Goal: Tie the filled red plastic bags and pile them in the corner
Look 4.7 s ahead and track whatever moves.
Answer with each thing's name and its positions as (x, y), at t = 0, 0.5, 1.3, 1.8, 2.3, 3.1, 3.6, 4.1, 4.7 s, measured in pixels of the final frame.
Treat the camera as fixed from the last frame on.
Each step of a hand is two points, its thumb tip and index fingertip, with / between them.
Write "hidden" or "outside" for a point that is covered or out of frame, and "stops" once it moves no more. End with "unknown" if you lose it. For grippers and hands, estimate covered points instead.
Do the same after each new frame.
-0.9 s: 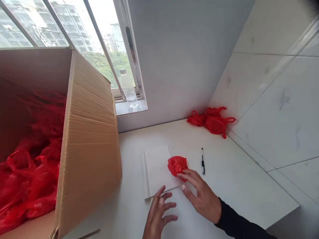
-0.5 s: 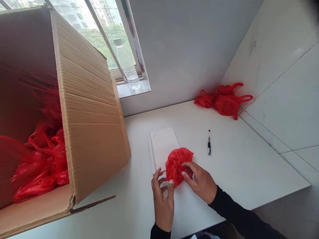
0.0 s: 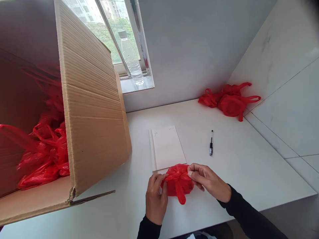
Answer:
filled red plastic bag: (177, 181) (175, 179) (175, 183) (175, 185) (176, 187) (175, 189) (176, 187) (179, 190) (179, 190)
left hand: (164, 181)/(169, 175) (165, 186)/(169, 176) (149, 189)/(149, 182) (150, 191)/(148, 179) (160, 193)/(163, 194) (161, 191)/(163, 185) (166, 189)/(161, 190) (166, 184)/(164, 181) (155, 181)/(161, 173)
right hand: (189, 171)/(191, 178) (183, 176)/(179, 166) (199, 172)/(199, 173) (204, 172)/(206, 181) (189, 198)/(182, 193) (186, 186)/(183, 181) (188, 187)/(180, 183) (189, 176)/(188, 180) (196, 188)/(181, 179)

